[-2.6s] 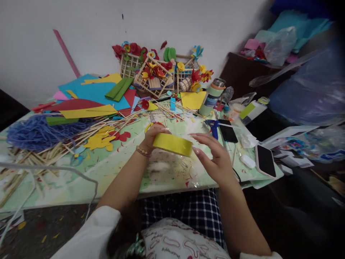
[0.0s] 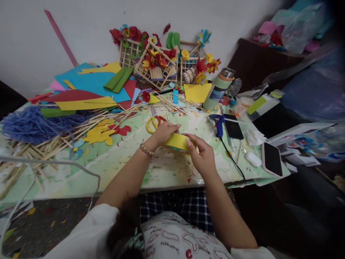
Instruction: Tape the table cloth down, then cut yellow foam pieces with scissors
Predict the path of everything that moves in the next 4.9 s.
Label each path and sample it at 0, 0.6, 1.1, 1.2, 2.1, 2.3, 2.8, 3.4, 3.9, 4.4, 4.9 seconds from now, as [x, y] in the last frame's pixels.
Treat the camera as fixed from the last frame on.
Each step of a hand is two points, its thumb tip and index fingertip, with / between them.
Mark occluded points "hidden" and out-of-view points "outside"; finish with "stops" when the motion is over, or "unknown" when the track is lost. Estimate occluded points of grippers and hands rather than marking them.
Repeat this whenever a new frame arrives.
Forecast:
yellowish packing tape roll: [177, 142] [180, 145] [177, 144] [178, 144] [182, 147] [180, 145] [183, 148] [183, 148] [186, 151] [185, 151] [183, 148]
left hand: [183, 125]/[176, 136] [184, 126]/[177, 137] [184, 126]/[176, 138] [184, 127]/[176, 138] [185, 125]/[182, 138] [179, 122]/[181, 134] [182, 124]/[183, 138] [181, 123]/[182, 137] [186, 125]/[185, 141] [185, 124]/[186, 141] [181, 123]/[182, 138]
right hand: [188, 141]/[184, 136] [189, 144]/[184, 138] [186, 143]/[183, 136] [186, 142]/[182, 136] [195, 147]/[188, 142] [196, 144]/[190, 141] [196, 146]/[188, 144] [189, 143]/[187, 143] [196, 147]/[187, 145] [197, 146]/[189, 146] [193, 147]/[188, 143]

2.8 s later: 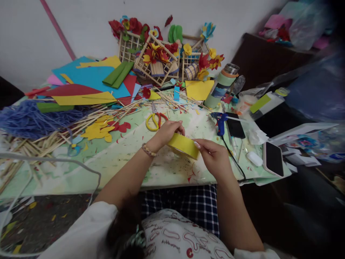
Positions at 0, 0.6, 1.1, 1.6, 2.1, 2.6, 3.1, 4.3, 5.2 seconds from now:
yellowish packing tape roll: [184, 146] [184, 146] [187, 149] [186, 149] [183, 146] [183, 144] [182, 145] [173, 146] [178, 148]
left hand: [183, 122]/[184, 136] [183, 120]/[183, 135] [187, 123]/[186, 139] [186, 122]/[187, 139] [182, 120]/[183, 136] [182, 120]/[183, 135] [176, 114]/[177, 130] [170, 136]/[166, 144] [171, 143]/[179, 141]
right hand: [197, 144]/[190, 142] [191, 142]/[188, 141] [197, 145]/[188, 143] [198, 144]/[191, 144] [195, 145]/[189, 141] [196, 141]/[190, 142] [186, 156]/[191, 138] [182, 153]/[180, 138] [184, 152]/[186, 142]

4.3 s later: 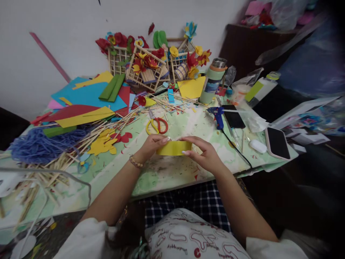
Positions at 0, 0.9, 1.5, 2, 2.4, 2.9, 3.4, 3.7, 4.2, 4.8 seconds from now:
yellowish packing tape roll: [174, 148] [180, 149] [180, 149] [179, 150] [180, 151] [181, 149] [179, 147] [178, 147] [178, 149] [181, 146]
left hand: [169, 139]/[168, 147] [172, 146]/[180, 142] [175, 145]/[180, 143] [173, 145]/[181, 143] [176, 148]/[181, 144] [178, 142]/[178, 144] [176, 140]/[173, 140] [175, 143]/[174, 140] [175, 145]/[174, 143] [186, 156]/[178, 139]
right hand: [183, 153]/[179, 140] [186, 152]/[186, 142] stops

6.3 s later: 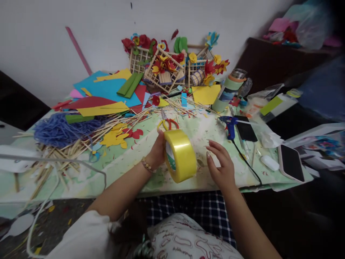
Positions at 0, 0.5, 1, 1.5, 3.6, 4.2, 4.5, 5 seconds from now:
yellowish packing tape roll: [180, 155] [181, 157] [181, 161] [180, 160] [179, 158] [180, 167] [182, 165] [193, 162]
left hand: [161, 124]/[178, 135] [164, 128]/[179, 140] [171, 133]/[181, 142] [179, 136]/[181, 142] unknown
right hand: [209, 156]/[205, 148] [204, 154]/[204, 145] [212, 148]/[209, 141] [210, 152]/[205, 145] [173, 171]/[179, 157] [188, 177]/[189, 160] [191, 172]/[195, 157] [200, 169]/[206, 159]

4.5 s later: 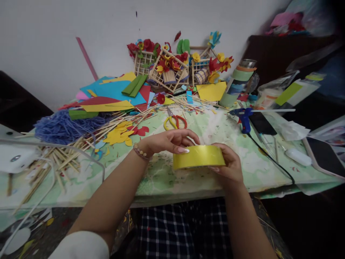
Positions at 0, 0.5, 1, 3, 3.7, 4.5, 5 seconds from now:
yellowish packing tape roll: [198, 157] [211, 154] [212, 150] stops
left hand: [191, 155]/[200, 144] [208, 138]/[207, 146] [204, 141]/[210, 138] [207, 143]/[210, 141] [205, 144]/[209, 141] [204, 138]/[205, 141] [206, 143]/[208, 141]
right hand: [209, 166]/[212, 149] [220, 163]/[225, 151] [213, 162]/[227, 153] unknown

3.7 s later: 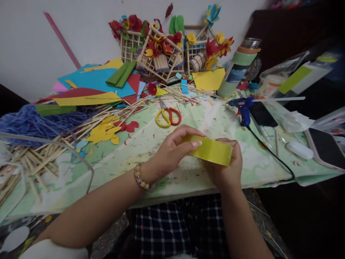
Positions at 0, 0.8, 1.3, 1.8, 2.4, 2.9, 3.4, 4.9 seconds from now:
yellowish packing tape roll: [209, 150] [209, 149] [209, 150] [208, 150] [209, 151] [210, 150] [210, 149] [160, 116]
scissors with red and yellow handles: [167, 114] [167, 114] [167, 114] [167, 114] [167, 114] [167, 114] [167, 114] [174, 94]
left hand: [199, 143]/[204, 138] [198, 136]/[200, 138] [200, 141]/[202, 139] [200, 141]/[203, 138] [200, 136]/[199, 140] [200, 142]/[203, 137] [194, 130]/[205, 137] [183, 129]/[174, 121]

